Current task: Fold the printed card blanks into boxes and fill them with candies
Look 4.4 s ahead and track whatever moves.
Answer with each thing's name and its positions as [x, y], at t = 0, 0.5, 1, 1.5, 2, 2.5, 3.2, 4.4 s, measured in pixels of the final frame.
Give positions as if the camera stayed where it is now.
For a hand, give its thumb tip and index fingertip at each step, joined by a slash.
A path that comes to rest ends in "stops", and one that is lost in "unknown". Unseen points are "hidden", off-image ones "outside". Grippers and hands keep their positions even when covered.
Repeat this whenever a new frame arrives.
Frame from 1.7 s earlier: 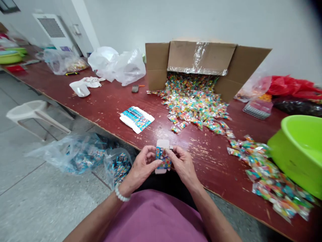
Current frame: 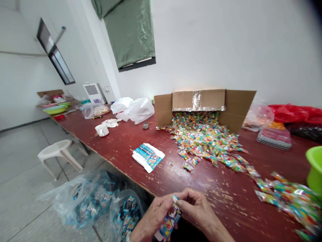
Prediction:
blue printed card box: [170, 220] [167, 227] [171, 228] [166, 235] [172, 215] [169, 222] [169, 224] hidden
small clear candy packet: [188, 167] [188, 167] [185, 164] [185, 179] [175, 201] hidden hidden hidden
left hand: [174, 196]/[184, 198] [169, 197]/[176, 195] [170, 228]/[173, 205] outside/[170, 241] [175, 236]/[181, 211] [173, 203]/[180, 216] [165, 195]/[180, 206] [146, 179]/[145, 171]
right hand: [175, 200]/[177, 205] [172, 209]/[171, 211] [184, 170]/[181, 163] [185, 173]/[184, 171] [178, 198]/[179, 197] [175, 210]/[173, 203] [171, 206]/[171, 210] [176, 211]/[175, 207]

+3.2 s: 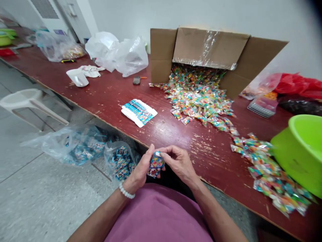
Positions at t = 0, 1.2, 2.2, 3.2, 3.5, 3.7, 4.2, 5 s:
blue printed card box: [140, 111] [140, 111] [161, 169] [163, 155] [164, 166] [163, 166] [158, 164] [157, 159]
left hand: [155, 145]/[167, 153] [135, 132]/[134, 126] [166, 180]/[175, 177] [163, 156]/[155, 142] [165, 155]/[162, 153] [166, 157]/[162, 155] [158, 146]/[168, 159] [155, 143]/[164, 148]
right hand: [160, 153]/[159, 155] [163, 156]/[162, 154] [164, 151]/[162, 149] [169, 149]/[171, 141] [169, 150]/[168, 153] [168, 154]/[168, 149] [167, 151]/[167, 155] [168, 148]/[167, 144]

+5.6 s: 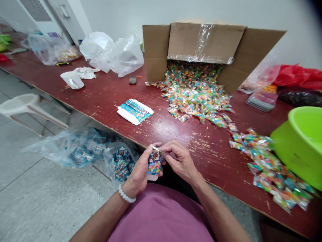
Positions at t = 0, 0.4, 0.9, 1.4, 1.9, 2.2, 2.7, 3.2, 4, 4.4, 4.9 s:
blue printed card box: [154, 163] [155, 165] [154, 165] [155, 162] [154, 169] [138, 183] [155, 162] [158, 163] [155, 160] [153, 165] [151, 165]
small clear candy packet: [183, 118] [183, 118] [183, 118] [183, 118] [178, 118] [179, 122] [161, 155] [161, 154] [157, 150] [156, 154] hidden
left hand: [153, 145]/[161, 144] [155, 146]/[164, 146] [155, 145]/[164, 156] [154, 143]/[166, 154] [160, 165]/[158, 157] [140, 182]/[142, 174] [158, 166]/[160, 162] [163, 166]/[165, 157] [161, 158]/[163, 151] [153, 150]/[162, 156] [154, 150]/[158, 152]
right hand: [163, 154]/[158, 154] [159, 154]/[157, 152] [161, 152]/[159, 154] [160, 153]/[156, 154] [173, 125]/[175, 116] [181, 125]/[177, 123] [164, 150]/[164, 145] [162, 149]/[163, 149] [163, 148]/[162, 148] [161, 153]/[160, 151] [157, 157]/[157, 149]

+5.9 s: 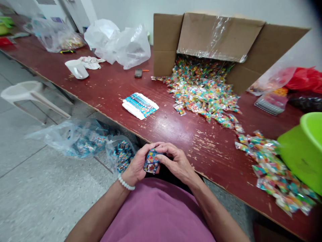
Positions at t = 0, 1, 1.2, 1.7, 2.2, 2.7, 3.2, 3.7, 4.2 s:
blue printed card box: [142, 104] [142, 104] [142, 104] [155, 124] [166, 151] [166, 150] [167, 149] [166, 151] [165, 158]
left hand: [158, 144]/[164, 143] [152, 117]/[143, 105] [150, 114]/[142, 108] [153, 127]/[149, 126] [173, 169]/[172, 160] [175, 159]/[172, 161] [167, 150]/[156, 136] [164, 152]/[159, 139] [165, 149]/[160, 140]
right hand: [157, 155]/[154, 154] [164, 149]/[164, 147] [164, 148]/[163, 146] [169, 140]/[172, 132] [159, 152]/[161, 136] [160, 147]/[158, 143] [167, 143]/[172, 130] [169, 145]/[166, 140] [170, 146]/[170, 147]

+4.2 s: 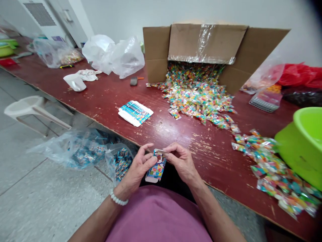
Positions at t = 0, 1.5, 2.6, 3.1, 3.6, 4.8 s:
blue printed card box: [156, 167] [152, 168] [148, 164] [148, 163] [146, 166] [125, 163]
small clear candy packet: hidden [183, 112] [152, 158] hidden hidden hidden
left hand: [158, 157]/[155, 148] [157, 161]/[159, 161] [152, 170]/[156, 158] [150, 149]/[158, 156] [147, 145]/[156, 153] [125, 148]/[131, 148]
right hand: [164, 154]/[164, 154] [174, 116]/[175, 116] [155, 159]/[150, 151] [154, 152]/[157, 143] [151, 156]/[147, 157] [135, 169]/[136, 139]

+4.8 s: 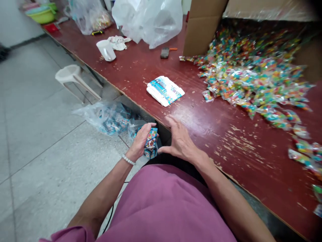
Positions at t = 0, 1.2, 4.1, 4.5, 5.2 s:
blue printed card box: [166, 90] [177, 102] hidden hidden hidden
left hand: [153, 124]/[157, 126] [177, 112]/[171, 101] unknown
right hand: [160, 146]/[165, 117] [191, 121]/[200, 111] unknown

